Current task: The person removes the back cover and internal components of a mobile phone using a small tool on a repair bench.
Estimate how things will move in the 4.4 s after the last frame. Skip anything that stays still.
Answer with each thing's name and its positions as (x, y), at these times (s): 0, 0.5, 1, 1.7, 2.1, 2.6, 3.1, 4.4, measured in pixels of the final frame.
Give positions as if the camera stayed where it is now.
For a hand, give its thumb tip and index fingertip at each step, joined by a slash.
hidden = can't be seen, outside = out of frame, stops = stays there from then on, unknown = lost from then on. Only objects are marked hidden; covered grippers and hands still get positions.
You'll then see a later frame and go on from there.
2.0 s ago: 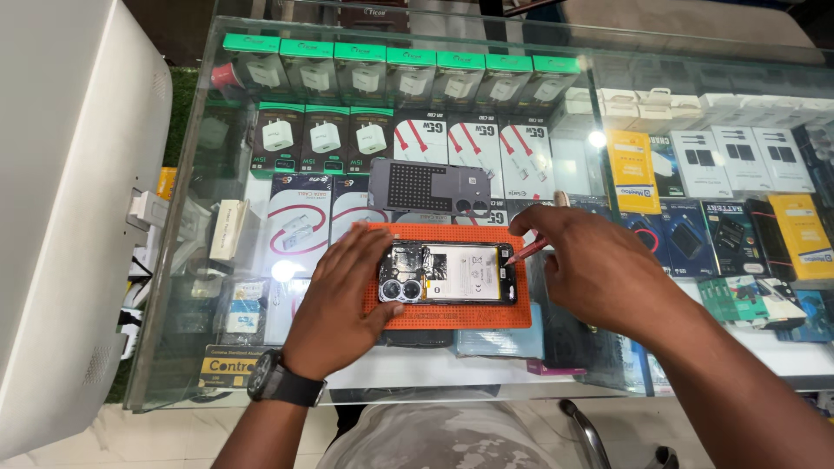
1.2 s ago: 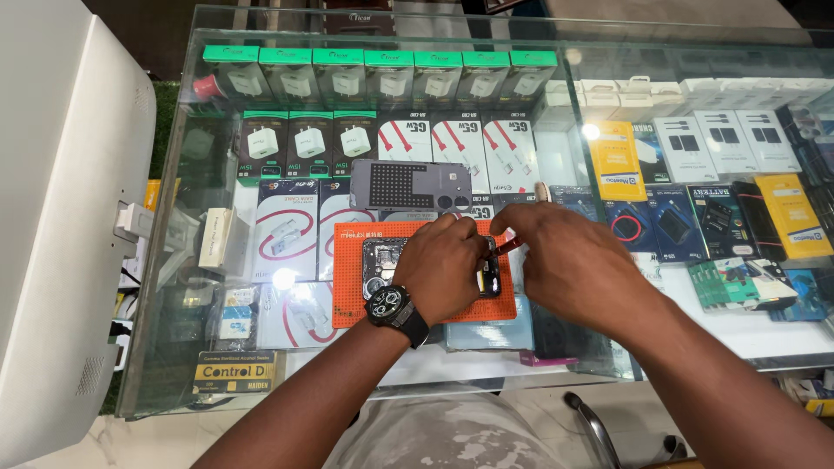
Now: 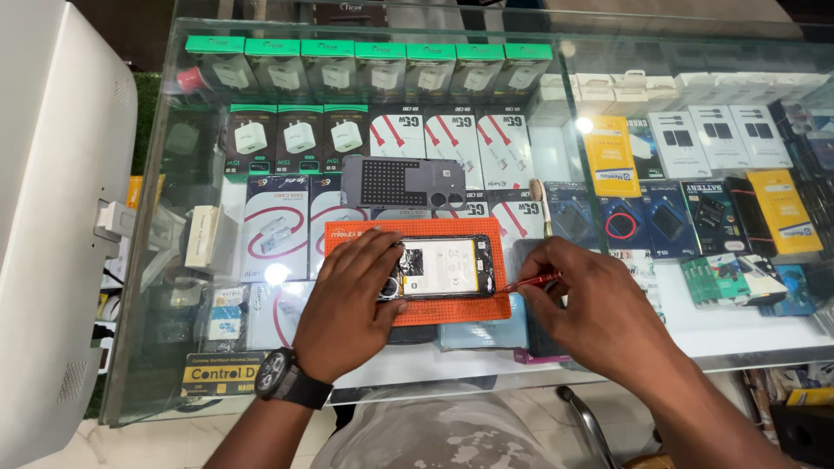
red precision screwdriver: (538, 280) (528, 282) (519, 283) (522, 273) (524, 275) (522, 279) (521, 282) (580, 255)
left hand: (400, 305)/(399, 250) (392, 311)/(384, 247) (391, 309)/(384, 247) (393, 311)/(384, 249) (394, 311)/(385, 249) (395, 309)/(386, 248) (394, 310)/(386, 248) (474, 317)/(481, 303)
right hand: (517, 290)/(531, 274) (520, 297)/(504, 290) (500, 286)/(505, 278) (501, 290)/(521, 274) (507, 289)/(521, 273) (507, 280)/(525, 278) (522, 286)/(497, 266) (584, 251)/(586, 247)

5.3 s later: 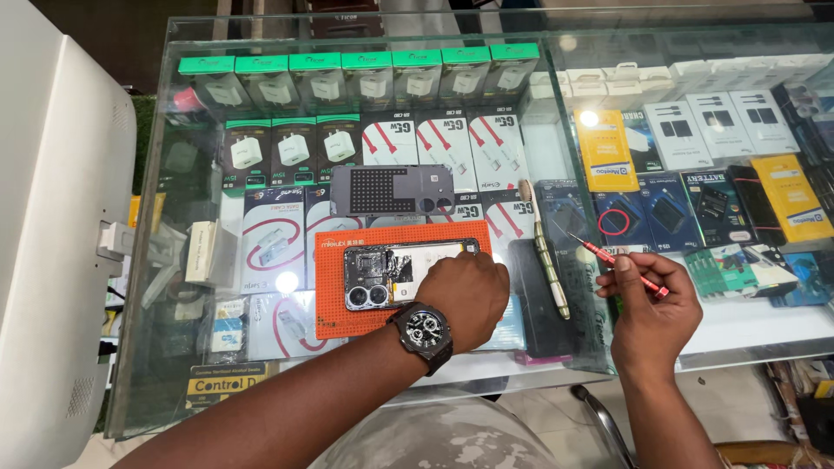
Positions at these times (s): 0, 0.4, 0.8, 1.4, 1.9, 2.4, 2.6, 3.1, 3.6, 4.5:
left hand: (487, 306)/(479, 292) (480, 300)/(479, 281) (456, 292)/(448, 287) (465, 310)/(482, 292) (464, 310)/(473, 302) (465, 311)/(471, 296) (468, 308)/(472, 298) (471, 294)/(472, 291) (465, 305)/(475, 291) (480, 310)/(478, 296)

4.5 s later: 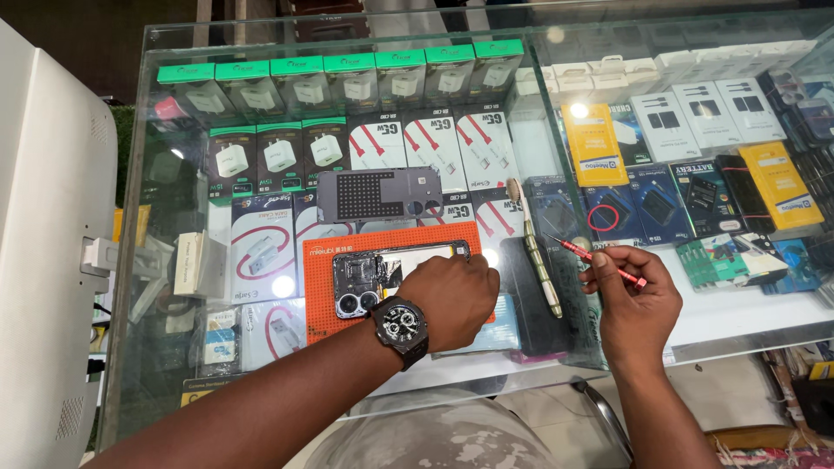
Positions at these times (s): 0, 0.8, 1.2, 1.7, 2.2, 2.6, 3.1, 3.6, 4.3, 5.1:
red precision screwdriver: (597, 261) (598, 260) (599, 260) (557, 259) (428, 271) (377, 237) (370, 241) (368, 245) (374, 236) (372, 232)
left hand: (473, 309)/(470, 295) (466, 287)/(462, 276) (419, 289)/(421, 279) (347, 325)/(319, 249) stops
right hand: (601, 256)/(607, 252) (603, 256)/(609, 252) (605, 256)/(612, 250) (563, 264)/(574, 253) (404, 277)/(418, 261) (367, 249)/(378, 236) (373, 249)/(379, 244) (357, 266)/(371, 243) (393, 239)/(371, 229) (400, 236)/(352, 217)

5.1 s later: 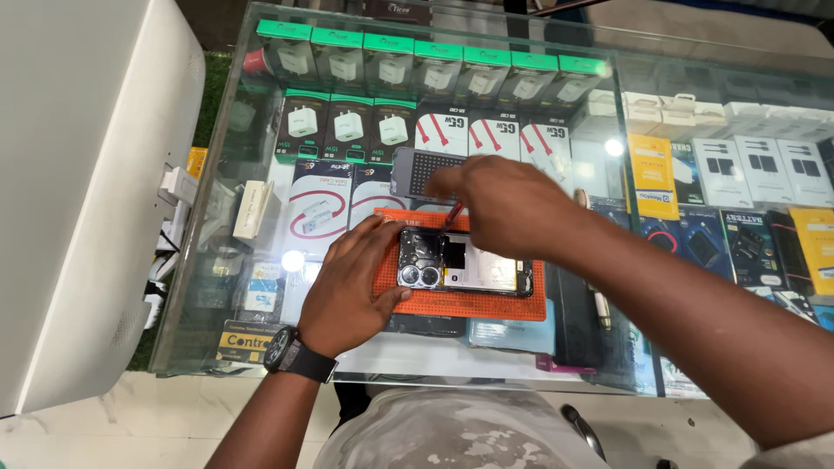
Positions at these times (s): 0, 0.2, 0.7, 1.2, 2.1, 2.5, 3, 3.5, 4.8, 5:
red precision screwdriver: (455, 211) (459, 214) hidden hidden hidden hidden (439, 213) (424, 211) (420, 219) (420, 218)
right hand: (482, 220)/(437, 193) (447, 228)/(451, 204) (443, 224)/(455, 205) (441, 217)/(454, 208) (446, 216)/(460, 207) (448, 226)/(463, 216) (421, 230)/(432, 220) (416, 224)/(423, 219) (425, 233)/(413, 201) (407, 223)/(422, 215)

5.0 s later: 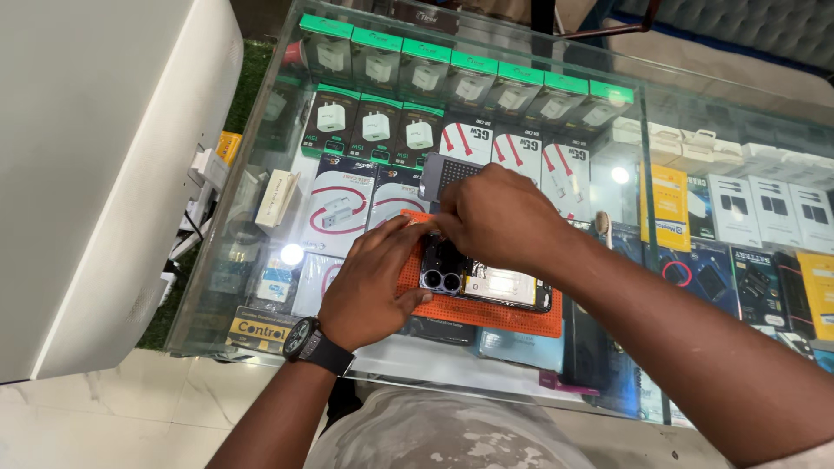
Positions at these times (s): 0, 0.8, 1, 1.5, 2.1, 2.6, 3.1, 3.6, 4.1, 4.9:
red precision screwdriver: (455, 224) (454, 222) (454, 222) (478, 232) (489, 264) (482, 268) (476, 271) (484, 269) (496, 266) (485, 280)
right hand: (441, 227)/(455, 221) (442, 236)/(453, 222) (453, 239)/(437, 196) (464, 248)/(470, 239) (469, 277)/(476, 266) (477, 283)/(480, 283) (464, 290)/(470, 273) (492, 272)/(467, 245) (485, 290)/(497, 278) (466, 301)/(478, 280)

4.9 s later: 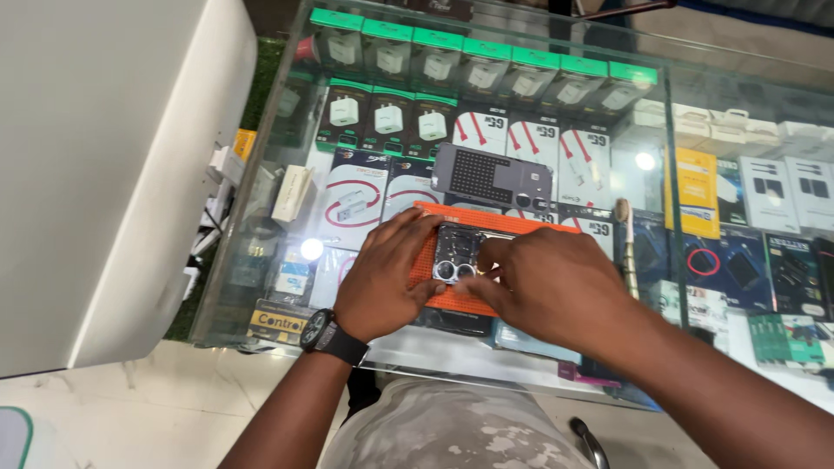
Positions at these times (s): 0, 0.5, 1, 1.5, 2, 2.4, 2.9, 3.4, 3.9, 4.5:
red precision screwdriver: (495, 272) (491, 262) (494, 259) (499, 263) (488, 251) (461, 251) (457, 255) (454, 260) (451, 264) (476, 268)
left hand: (442, 288)/(440, 218) (441, 291)/(439, 217) (441, 287)/(437, 216) (442, 288)/(438, 217) (438, 290)/(438, 218) (434, 289)/(436, 216) (427, 286)/(432, 217) (424, 288)/(434, 223) (426, 289)/(429, 221) (435, 293)/(434, 220)
right hand: (476, 294)/(489, 273) (492, 272)/(484, 265) (508, 268)/(470, 244) (481, 278)/(491, 260) (476, 269)/(478, 252) (451, 267)/(457, 258) (451, 274)/(446, 276) (456, 274)/(424, 258) (449, 271)/(437, 244) (473, 278)/(467, 269)

